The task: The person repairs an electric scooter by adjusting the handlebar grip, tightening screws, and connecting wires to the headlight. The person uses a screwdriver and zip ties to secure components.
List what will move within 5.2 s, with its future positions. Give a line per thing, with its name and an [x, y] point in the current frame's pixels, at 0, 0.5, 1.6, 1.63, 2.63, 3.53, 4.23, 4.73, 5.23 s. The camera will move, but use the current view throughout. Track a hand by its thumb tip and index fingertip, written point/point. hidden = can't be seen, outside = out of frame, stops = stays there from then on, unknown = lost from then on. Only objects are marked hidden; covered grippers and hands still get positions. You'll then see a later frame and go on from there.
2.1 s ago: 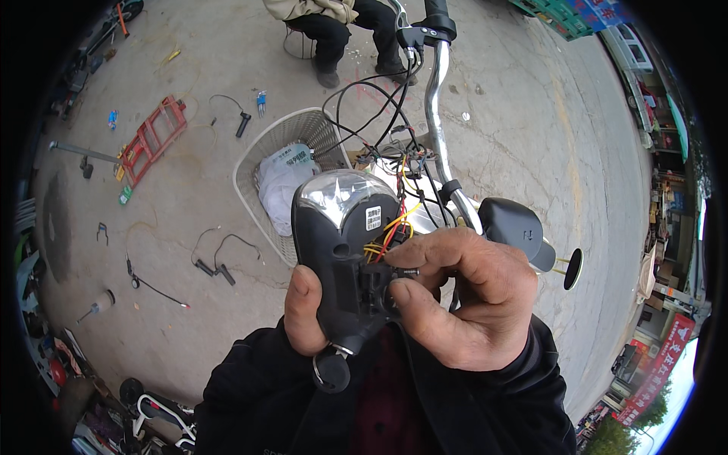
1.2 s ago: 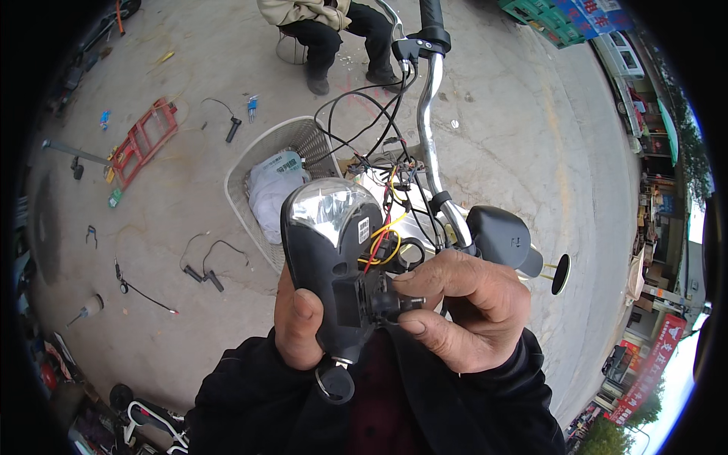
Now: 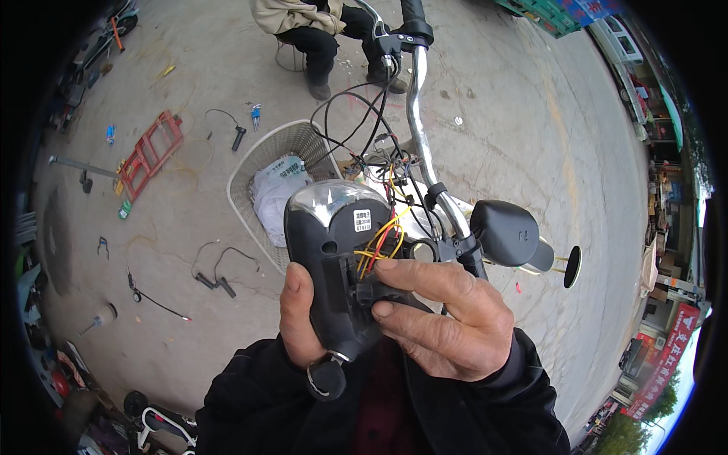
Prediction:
black scooter headlight unit with key: [338, 262] [332, 263] [343, 271] [345, 272] [350, 260] [342, 242] [358, 245] [363, 241] [367, 245]
black plastic ring clamp bracket: [379, 298] [379, 297] [389, 313] [389, 313] [398, 315] [413, 307] [416, 300] [426, 300] [429, 292]
left hand: [299, 275]/[352, 249] [281, 265]/[372, 239] [308, 276]/[380, 250] [316, 278]/[369, 256] [327, 312]/[365, 246] [301, 265]/[365, 216] [300, 279]/[369, 230] [298, 257]/[370, 212] [291, 266]/[365, 214]
right hand: [376, 329]/[380, 303] [400, 320]/[397, 279] [397, 328]/[396, 288] [398, 329]/[396, 289] [406, 336]/[408, 303] [407, 323]/[417, 293] [407, 321]/[421, 300] [419, 323]/[432, 300] [427, 314]/[428, 295]

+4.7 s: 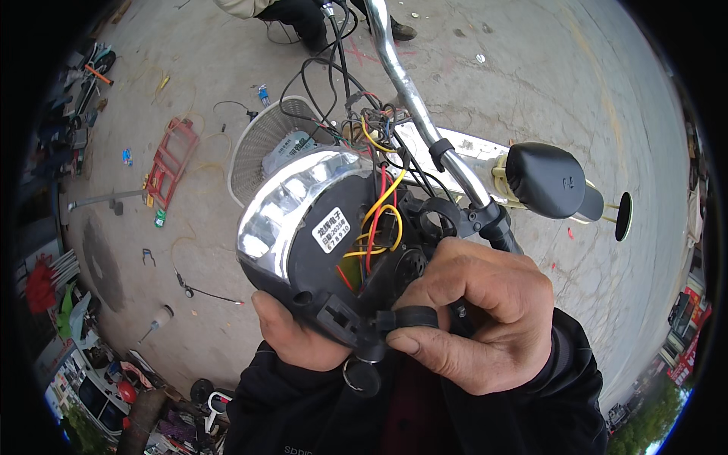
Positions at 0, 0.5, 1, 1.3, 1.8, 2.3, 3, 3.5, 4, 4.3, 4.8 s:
black scooter headlight unit with key: [330, 245] [336, 248] [334, 247] [334, 246] [333, 242] [326, 240] [322, 240] [331, 242] [334, 244] [336, 246] [337, 258]
black plastic ring clamp bracket: [406, 318] [409, 309] [401, 316] [418, 314] [439, 303] [395, 310] [390, 304] [394, 309] [406, 308] [402, 312] [413, 344]
left hand: [240, 290]/[348, 198] [234, 301]/[342, 202] [238, 303]/[350, 207] [234, 289]/[351, 194] [215, 271]/[345, 174] [212, 267]/[316, 180] [212, 275]/[341, 203] [217, 267]/[343, 188] [217, 284]/[325, 192] [217, 295]/[317, 201] [209, 346]/[314, 231]
right hand: [397, 348]/[414, 318] [402, 342]/[411, 310] [405, 319]/[398, 287] [431, 289]/[390, 285] [457, 258]/[395, 280] [402, 287]/[379, 274] [398, 276]/[374, 266] [402, 293]/[380, 272] [392, 339]/[404, 299] [389, 343]/[403, 305] [392, 363]/[410, 330]

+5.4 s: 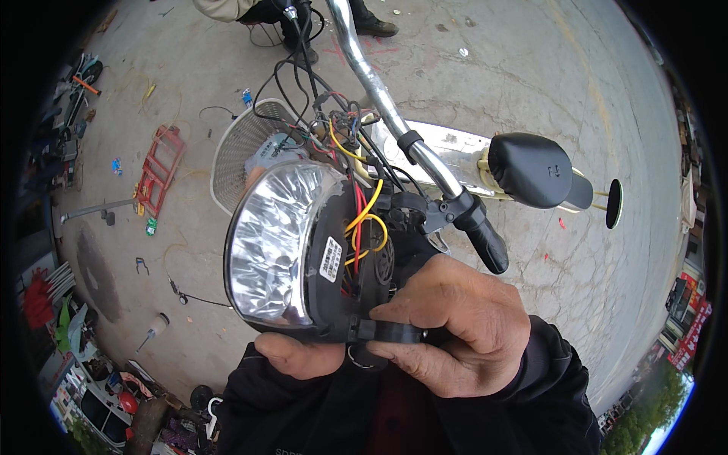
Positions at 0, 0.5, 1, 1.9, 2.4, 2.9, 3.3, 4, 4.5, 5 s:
black scooter headlight unit with key: [313, 255] [335, 261] [324, 276] [339, 293] [299, 270] [316, 238] [320, 231] [312, 234] [310, 226] [309, 225]
black plastic ring clamp bracket: [388, 332] [394, 305] [377, 320] [380, 319] [348, 326] [362, 313] [355, 311] [356, 302] [351, 267] [320, 230]
left hand: [204, 306]/[308, 225] [214, 229]/[350, 187] [226, 239]/[334, 195] [274, 251]/[369, 222] [205, 294]/[275, 179] [225, 306]/[255, 149] [272, 297]/[247, 165] [330, 335]/[222, 170] [367, 293]/[310, 234] [340, 276]/[281, 205]
right hand: [371, 349]/[380, 313] [395, 353]/[375, 264] [378, 348]/[349, 274] [371, 332]/[354, 284] [364, 324]/[359, 283] [377, 332]/[380, 302] [381, 312]/[374, 293] [378, 317]/[370, 291] [362, 294]/[365, 264] [331, 243]/[355, 246]

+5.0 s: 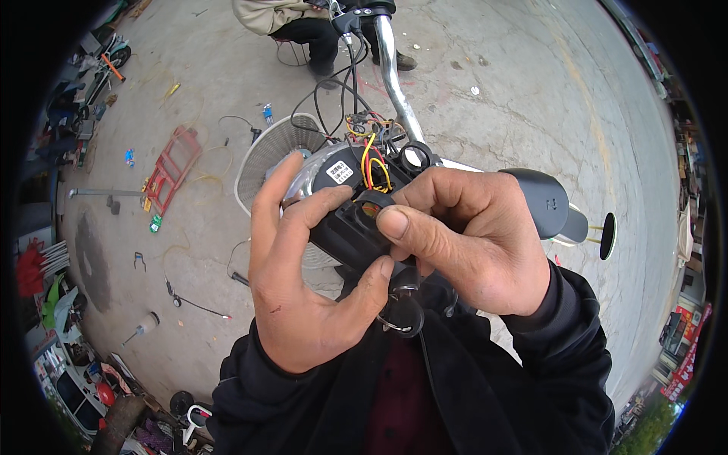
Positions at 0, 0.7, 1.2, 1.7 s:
black scooter headlight unit with key: [355, 213] [356, 206] [369, 203] [366, 224]
black plastic ring clamp bracket: [371, 212] [375, 241] [403, 240] [405, 237]
left hand: [373, 261]/[336, 192] [363, 260]/[332, 217] [370, 266]/[327, 169] [316, 192]/[343, 137]
right hand: [384, 219]/[394, 232] [388, 275]/[393, 247] [406, 272]/[373, 199] [398, 276]/[373, 205]

